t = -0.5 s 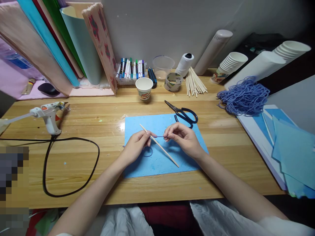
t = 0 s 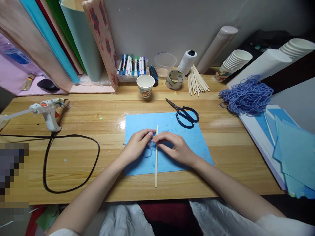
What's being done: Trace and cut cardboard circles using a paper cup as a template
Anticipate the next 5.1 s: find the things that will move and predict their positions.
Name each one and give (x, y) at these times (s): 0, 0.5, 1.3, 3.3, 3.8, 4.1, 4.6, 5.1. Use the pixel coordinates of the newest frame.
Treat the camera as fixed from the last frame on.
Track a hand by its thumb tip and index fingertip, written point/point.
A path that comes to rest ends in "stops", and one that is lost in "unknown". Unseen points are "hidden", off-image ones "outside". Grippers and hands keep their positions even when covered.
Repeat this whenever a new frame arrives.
short piece of blue yarn: (150, 148) (149, 144) (158, 148) hidden (169, 142) (172, 142) (169, 139) (168, 136)
wooden stick: (157, 156) (154, 156) (155, 155) (153, 150) (166, 155) (171, 154) (170, 148) (164, 147)
left hand: (154, 133)/(157, 135) (151, 143)/(157, 138) (154, 142)/(155, 142) (200, 128)/(199, 131) (155, 137)/(159, 132) (166, 151)/(167, 140) (161, 139)/(161, 139) (157, 131)/(159, 129)
right hand: (159, 144)/(154, 143) (157, 141)/(154, 139) (161, 141)/(159, 141) (164, 132)/(158, 129) (165, 132)/(161, 133) (165, 130)/(162, 131) (167, 137)/(166, 137) (163, 140)/(162, 142)

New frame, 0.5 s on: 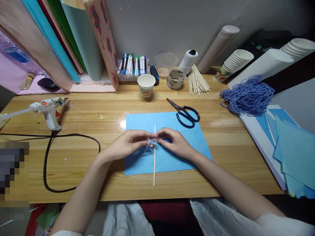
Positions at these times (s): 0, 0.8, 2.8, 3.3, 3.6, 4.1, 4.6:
short piece of blue yarn: (150, 143) (159, 147) hidden (170, 141) (172, 141) (170, 139) (168, 136)
wooden stick: (155, 155) (156, 154) (154, 149) (167, 154) (172, 153) (171, 147) (165, 146)
left hand: (151, 142)/(158, 137) (154, 141)/(156, 141) (202, 128)/(200, 130) (156, 137)/(160, 131) (167, 151)/(168, 140) (161, 138)/(162, 138) (158, 130)/(159, 129)
right hand: (158, 140)/(154, 138) (162, 140)/(160, 140) (164, 132)/(159, 128) (166, 132)/(161, 133) (166, 130)/(162, 130) (168, 136)/(166, 137) (164, 140)/(162, 141)

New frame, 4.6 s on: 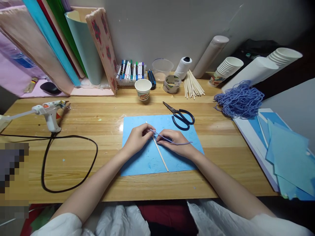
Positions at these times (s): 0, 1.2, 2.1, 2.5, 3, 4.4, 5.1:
short piece of blue yarn: (163, 138) (156, 133) (154, 132) (153, 134) (153, 136) hidden (153, 136)
wooden stick: (157, 147) (157, 151) (157, 151) (156, 146) (156, 140) (165, 146) (161, 145)
left hand: (153, 132)/(155, 131) (154, 133)/(155, 140) (154, 137)/(155, 128) (150, 136)/(156, 129) (150, 135)/(151, 136) (153, 138)/(156, 138) (153, 134)/(152, 134)
right hand: (159, 142)/(157, 143) (158, 137)/(157, 134) (155, 136)/(155, 134) (156, 136)/(153, 137) stops

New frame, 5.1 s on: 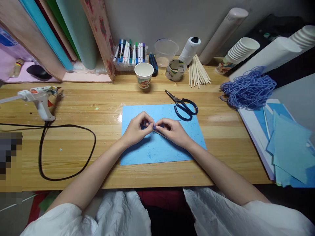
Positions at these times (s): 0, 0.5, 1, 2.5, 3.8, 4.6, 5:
short piece of blue yarn: (154, 126) (152, 129) (154, 124) (160, 122) (166, 121) (167, 117) (157, 127)
wooden stick: (162, 136) (162, 134) (159, 129) (165, 134) (166, 136) (165, 138) (162, 137)
left hand: (154, 124)/(152, 124) (157, 134)/(148, 128) (149, 121)/(149, 126) (153, 127)/(153, 128) (158, 123)/(156, 125) (160, 129)/(157, 123) (155, 131)/(151, 131)
right hand: (155, 127)/(155, 129) (155, 127)/(155, 129) (158, 124)/(158, 124) (162, 123)/(160, 120) (175, 119)/(177, 120) (182, 112)/(183, 108) (158, 126)/(155, 125)

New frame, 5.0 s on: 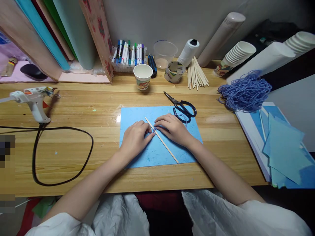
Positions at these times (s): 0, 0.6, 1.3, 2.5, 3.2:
wooden stick: (161, 140) (152, 139) (151, 138) (154, 140) (158, 141)
left hand: (154, 134)/(150, 134) (144, 127)/(142, 131) (152, 130)/(157, 125) (153, 132)/(155, 133) (156, 125)/(157, 129)
right hand: (157, 128)/(154, 127) (163, 126)/(161, 128) (162, 127)/(155, 125) (161, 127)/(156, 126) (161, 128)/(159, 128)

